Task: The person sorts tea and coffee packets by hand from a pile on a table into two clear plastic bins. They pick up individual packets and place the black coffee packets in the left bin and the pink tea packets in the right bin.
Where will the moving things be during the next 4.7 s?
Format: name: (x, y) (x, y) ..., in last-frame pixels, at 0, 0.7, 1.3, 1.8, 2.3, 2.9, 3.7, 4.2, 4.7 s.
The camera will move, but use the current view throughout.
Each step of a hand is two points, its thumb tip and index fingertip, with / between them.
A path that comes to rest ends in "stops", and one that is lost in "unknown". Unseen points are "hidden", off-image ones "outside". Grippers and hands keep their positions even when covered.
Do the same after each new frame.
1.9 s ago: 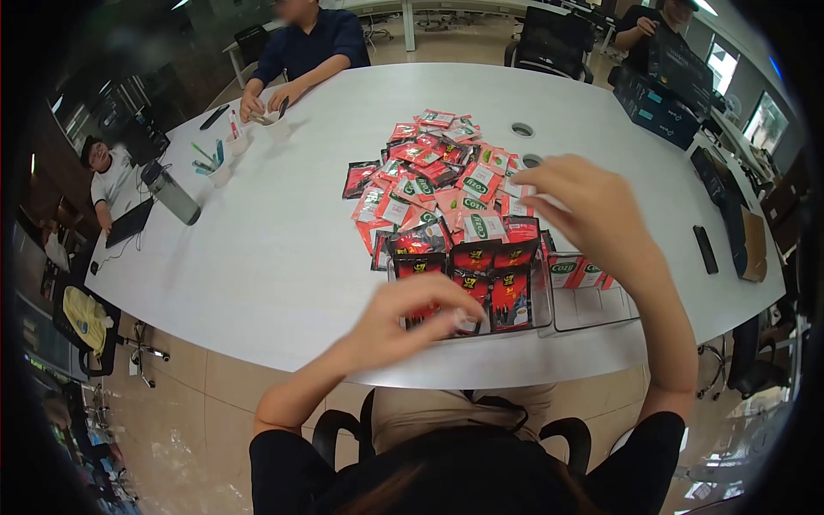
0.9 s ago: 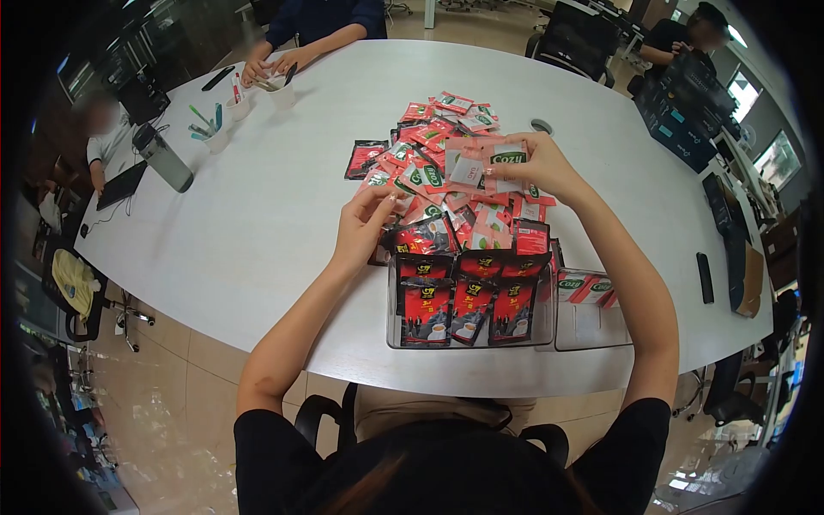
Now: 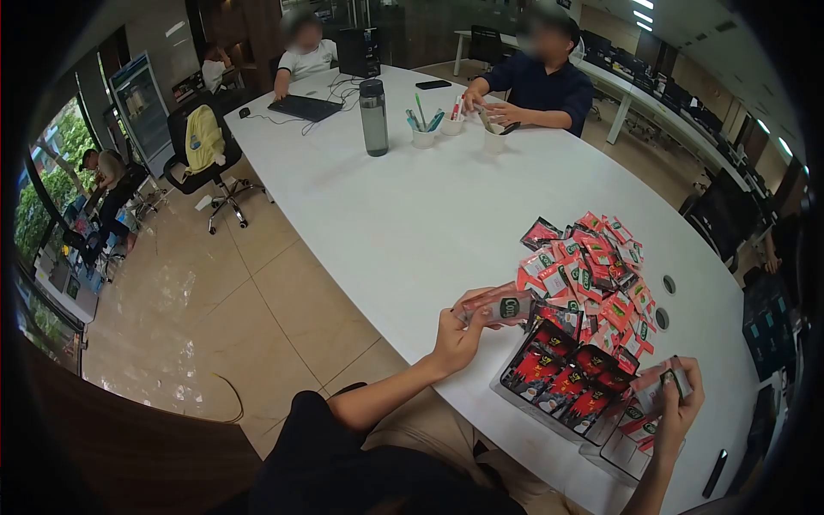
pink Cozy tea packet: (659, 382) (653, 442) hidden hidden (631, 448) (634, 416) stops
small bunch of pink Cozy tea packets: (496, 309) (488, 306) (491, 293) (493, 299) (463, 303) (465, 314) (581, 432) (570, 471) (581, 468)
left hand: (487, 308)/(499, 288) (479, 304)/(489, 294) (476, 298)/(485, 288) (478, 303)/(487, 295) (462, 302)/(470, 298) (471, 308)/(474, 297) (581, 436)/(594, 417) (571, 470)/(579, 455) (560, 464)/(588, 461)
right hand: (667, 376)/(664, 371) (643, 450)/(650, 438) (619, 448)/(626, 439) (627, 431)/(631, 422) (634, 453)/(640, 448) (632, 425)/(659, 394) (618, 449)/(649, 428) (658, 453)/(665, 446) (649, 435)/(671, 419)

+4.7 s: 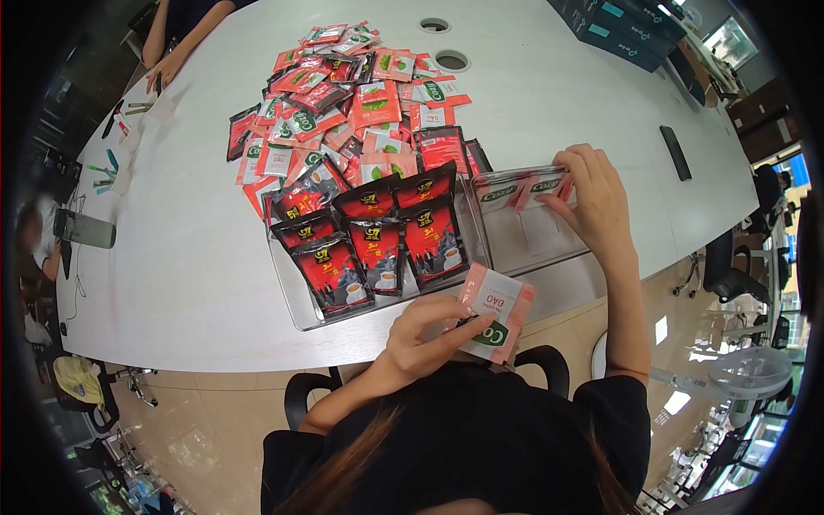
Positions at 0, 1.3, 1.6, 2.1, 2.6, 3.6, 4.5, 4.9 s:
small bunch of pink Cozy tea packets: (493, 313) (595, 198) (571, 193) (575, 185) (579, 184) stops
left hand: (463, 331)/(485, 316) outside outside unknown
right hand: (551, 197)/(560, 164) (605, 208)/(605, 185) (586, 207)/(595, 167) (586, 202)/(583, 153) (592, 206)/(596, 161) unknown

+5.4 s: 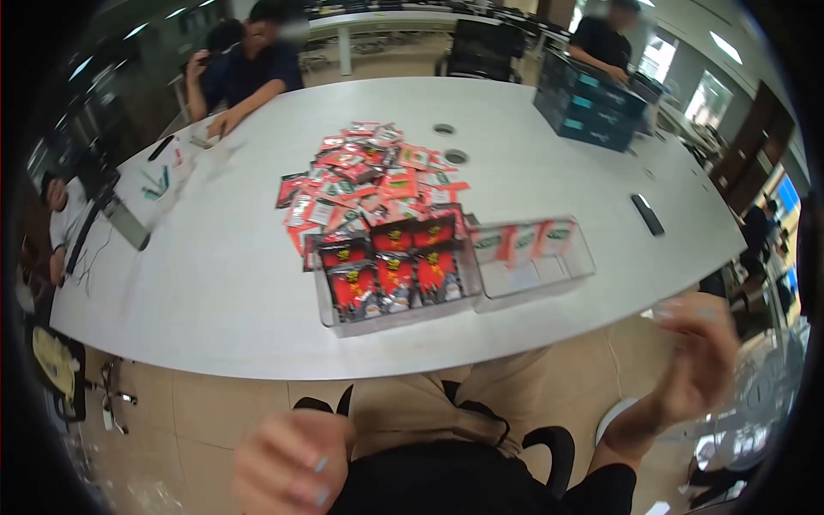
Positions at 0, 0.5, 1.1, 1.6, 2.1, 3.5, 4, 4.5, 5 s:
black and red coffee packet: (354, 291) (354, 291) (354, 291) (347, 278) (347, 276) (342, 260) (345, 269) stops
black and red coffee packet: (394, 282) (394, 282) (394, 282) (393, 279) (388, 274) (390, 250) (393, 261) stops
black and red coffee packet: (438, 274) (438, 274) (438, 274) (429, 264) (432, 246) (438, 239) (439, 253) stops
left hand: outside (349, 301)/(317, 258) (352, 303)/(338, 275) (360, 315)/(350, 291) (389, 324)/(359, 316) (408, 337)/(384, 285) (404, 340)/(387, 290) (375, 319)/(370, 297) (385, 334)/(369, 321)
right hand: (676, 329)/(693, 320) (461, 296)/(488, 243) (469, 296)/(472, 261) (403, 331)/(400, 304) (397, 302)/(397, 282) (403, 291)/(402, 258) (405, 306)/(407, 267) (497, 280)/(504, 264) (477, 294)/(490, 282)

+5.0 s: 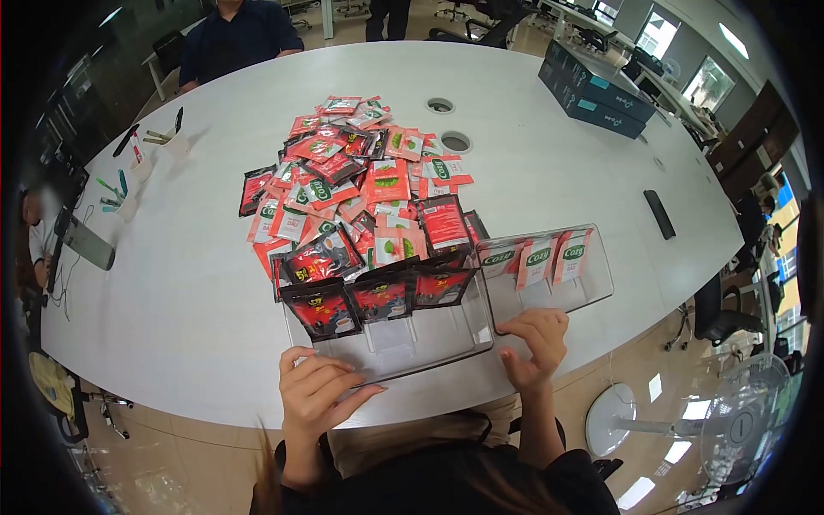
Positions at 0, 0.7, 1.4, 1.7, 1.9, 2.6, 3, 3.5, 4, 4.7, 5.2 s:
bunch of red-pink strawberry tea packets: (388, 180) (388, 180) (388, 180) (388, 180) (388, 180) (388, 180) (377, 185) hidden hidden (267, 220) (255, 219)
left hand: (379, 390)/(359, 380) (377, 392)/(361, 382) (377, 394)/(360, 381) (374, 397)/(362, 380) (374, 393)/(361, 382) outside/(243, 498) unknown
right hand: (488, 348)/(504, 328) (495, 354)/(513, 326) (501, 352)/(514, 331) (501, 353)/(515, 332) (498, 353)/(512, 333) (470, 230)/(471, 220) (387, 207)/(380, 173) (376, 173)/(366, 159) (337, 211)/(304, 186) (248, 209)/(248, 204) (313, 170)/(318, 155)

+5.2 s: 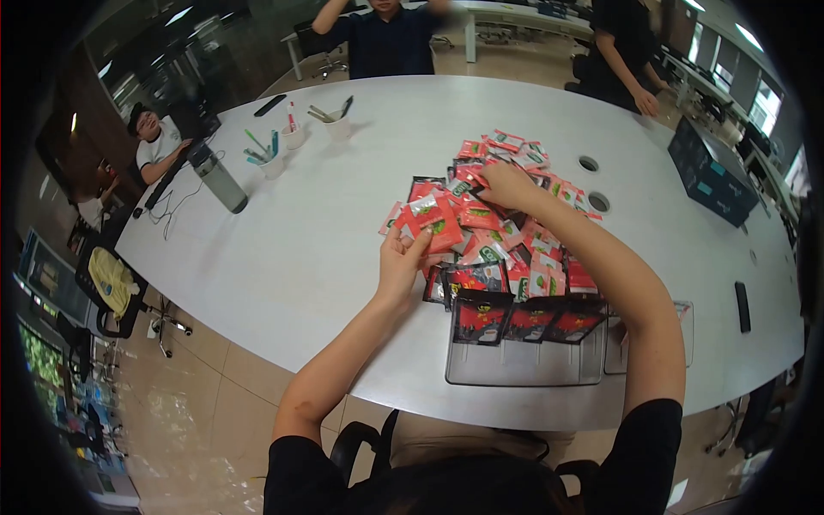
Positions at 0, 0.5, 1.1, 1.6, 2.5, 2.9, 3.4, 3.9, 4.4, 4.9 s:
small bunch of pink Cozy tea packets: (672, 319) (672, 319) (672, 319) (672, 319) hidden hidden hidden (660, 351) stops
bunch of red-pink strawberry tea packets: (431, 221) (445, 226) (438, 226) (441, 231) (443, 231) (445, 231) (446, 233) stops
red-pink Cozy tea packet: (474, 178) (540, 178) (612, 225) (672, 296) (630, 323) (631, 321) (643, 326) (644, 319) stops
left hand: (426, 230)/(416, 215) (437, 236)/(422, 218) (427, 230)/(431, 231) (430, 233)/(433, 236) (435, 235)/(437, 236) (435, 236)/(438, 240) stops
right hand: (481, 194)/(486, 182) (544, 183)/(543, 165) (607, 243)/(615, 214) (683, 309)/(687, 299) (622, 330)/(635, 302) (621, 330)/(637, 304) (636, 358)/(635, 356) (659, 356)/(659, 343) (647, 367)/(662, 343) (657, 365)/(665, 332)

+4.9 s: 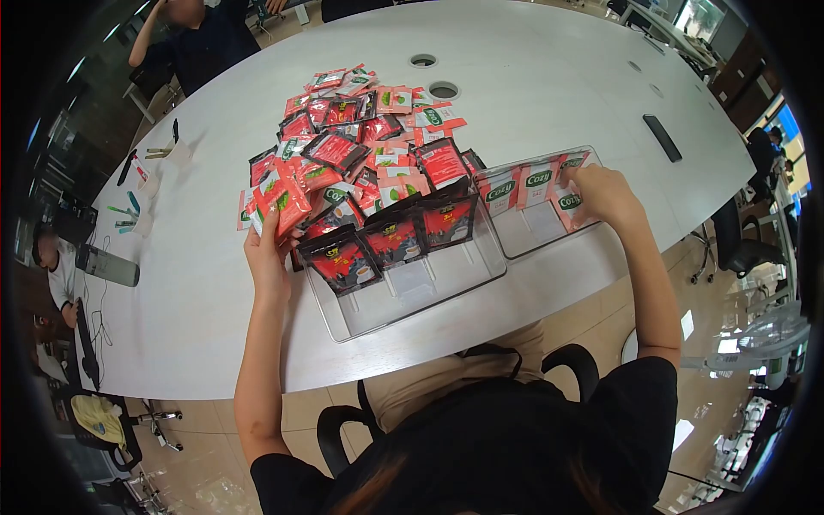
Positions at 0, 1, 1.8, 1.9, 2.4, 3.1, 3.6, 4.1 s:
small bunch of pink Cozy tea packets: (570, 206) (571, 177) (573, 170) stops
bunch of red-pink strawberry tea packets: (279, 201) (275, 200) (459, 230) (472, 229) (530, 259) (538, 302) stops
red-pink Cozy tea packet: hidden hidden (421, 244) (434, 247) (552, 248) (571, 185) (540, 193) (538, 183)
left hand: (270, 207)/(279, 209) (267, 211)/(273, 209) (448, 254)/(429, 232) (466, 254)/(439, 229) (510, 299)/(507, 266) (509, 307)/(522, 292) (513, 308)/(520, 297) (511, 310)/(519, 298)
right hand: (581, 225)/(573, 188) (579, 182)/(587, 163) (576, 203)/(576, 187) (582, 200)/(583, 181) (560, 240)/(564, 231) (586, 188)/(585, 164) (553, 217)/(555, 206) (542, 218)/(541, 204)

